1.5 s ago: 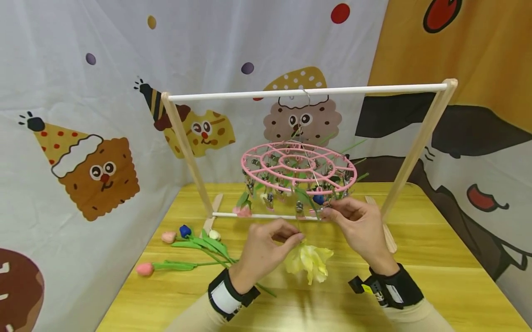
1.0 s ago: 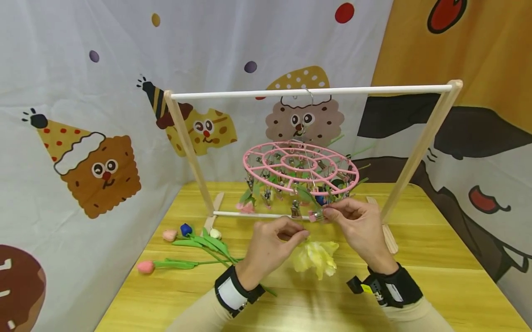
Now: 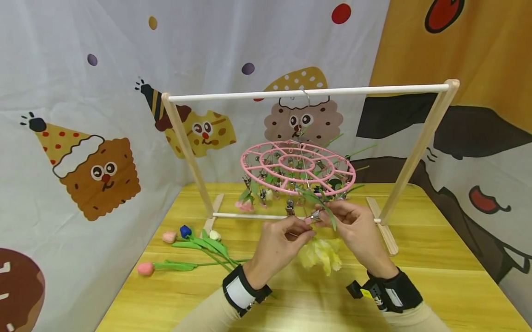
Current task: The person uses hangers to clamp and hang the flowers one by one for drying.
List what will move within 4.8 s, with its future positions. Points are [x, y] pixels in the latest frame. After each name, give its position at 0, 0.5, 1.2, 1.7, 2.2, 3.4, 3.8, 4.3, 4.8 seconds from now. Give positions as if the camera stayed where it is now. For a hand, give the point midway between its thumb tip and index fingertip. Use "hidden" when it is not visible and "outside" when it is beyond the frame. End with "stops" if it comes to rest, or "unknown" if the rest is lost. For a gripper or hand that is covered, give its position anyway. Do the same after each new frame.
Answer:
yellow flower: [318, 248] [324, 246] [336, 236] [341, 226] [345, 212] [322, 198] [332, 202] [342, 204] [342, 204]
pale pink tulip: [203, 247] [203, 247] [203, 247] [203, 247] [203, 247] [203, 247] [203, 247] [203, 247] [192, 246]
left hand: [317, 233] [314, 236] [301, 245] [288, 248] [269, 250] [237, 259] [235, 267] [234, 270] [229, 270]
right hand: [324, 211] [326, 212] [339, 208] [345, 204] [356, 196] [370, 180] [372, 189] [363, 214] [336, 242]

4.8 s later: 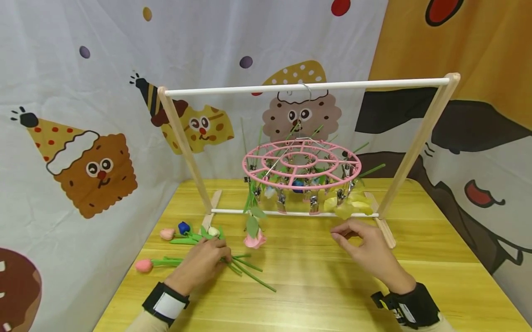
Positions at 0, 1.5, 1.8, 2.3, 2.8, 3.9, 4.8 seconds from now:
pale pink tulip: [194, 243] [210, 228] [225, 225] [245, 227] [265, 240] [299, 235] [311, 222]
left hand: [229, 266] [232, 229] [240, 223] [253, 219] [271, 215] [286, 211] [292, 203]
right hand: [336, 237] [314, 240] [320, 228] [349, 210] [350, 195] [331, 203] [328, 209]

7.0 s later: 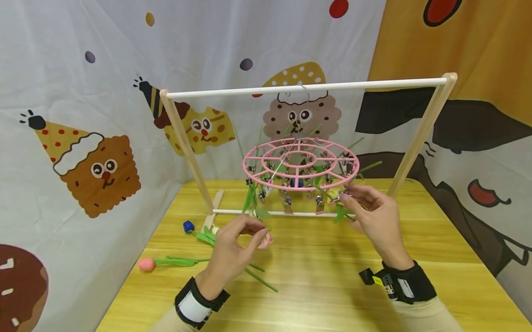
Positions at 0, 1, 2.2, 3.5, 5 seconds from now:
white tulip: [244, 268] [235, 261] [244, 255] [250, 227] [282, 229]
left hand: [268, 231] [238, 260] [241, 252] [250, 235] [280, 216]
right hand: [349, 193] [346, 223] [305, 252] [330, 212] [315, 206]

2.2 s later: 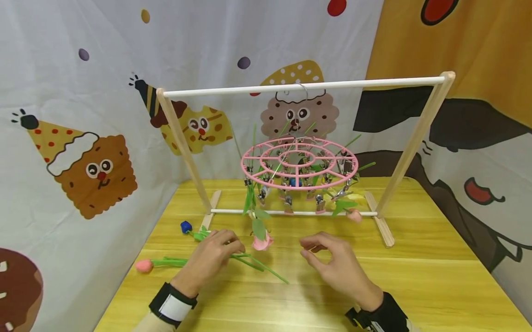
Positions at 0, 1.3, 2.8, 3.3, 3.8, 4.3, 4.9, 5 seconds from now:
white tulip: [243, 255] [249, 227] [281, 230] [282, 226] [290, 220] [291, 215] [295, 215] [296, 215]
left hand: [240, 252] [249, 235] [280, 216] [282, 215] [287, 212] [291, 211] [291, 214] [291, 216]
right hand: [304, 251] [329, 211] [314, 205] [313, 206] [311, 207] [308, 207] [312, 206] [313, 205]

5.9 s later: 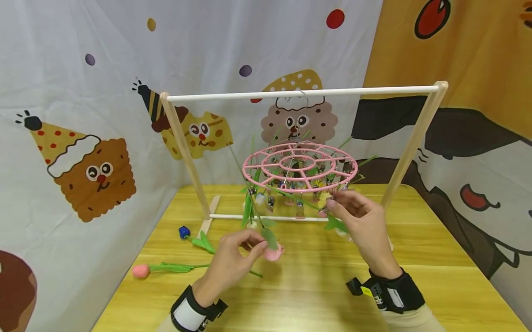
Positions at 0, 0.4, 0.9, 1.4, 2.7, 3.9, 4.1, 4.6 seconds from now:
white tulip: [321, 212] [334, 214] [346, 211] [349, 202] [342, 201] [337, 201] [337, 201] hidden
coral pink tulip: [185, 268] [185, 268] [185, 268] [185, 268] [191, 263] [206, 246] [211, 245] [237, 224]
left hand: [270, 247] [257, 250] [243, 255] [233, 265] [219, 267] [237, 251] [239, 246] [246, 228]
right hand: [334, 199] [343, 194] [350, 186] [356, 179] [363, 187] [349, 213] [345, 210] [342, 208]

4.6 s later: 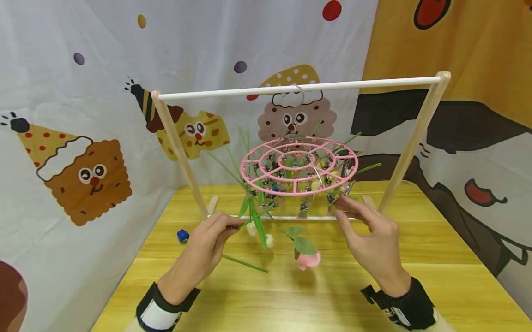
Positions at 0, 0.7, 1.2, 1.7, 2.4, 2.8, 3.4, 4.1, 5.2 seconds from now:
coral pink tulip: [226, 228] [239, 216] [255, 217] [275, 219] [293, 221] [297, 219] [301, 217] [304, 217] [329, 216]
left hand: [242, 229] [243, 211] [258, 203] [275, 201] [290, 212] [293, 212] [299, 215] [294, 215] [273, 224]
right hand: [341, 207] [333, 200] [325, 201] [322, 206] [323, 211] [324, 209] [321, 211] [321, 208] [332, 202]

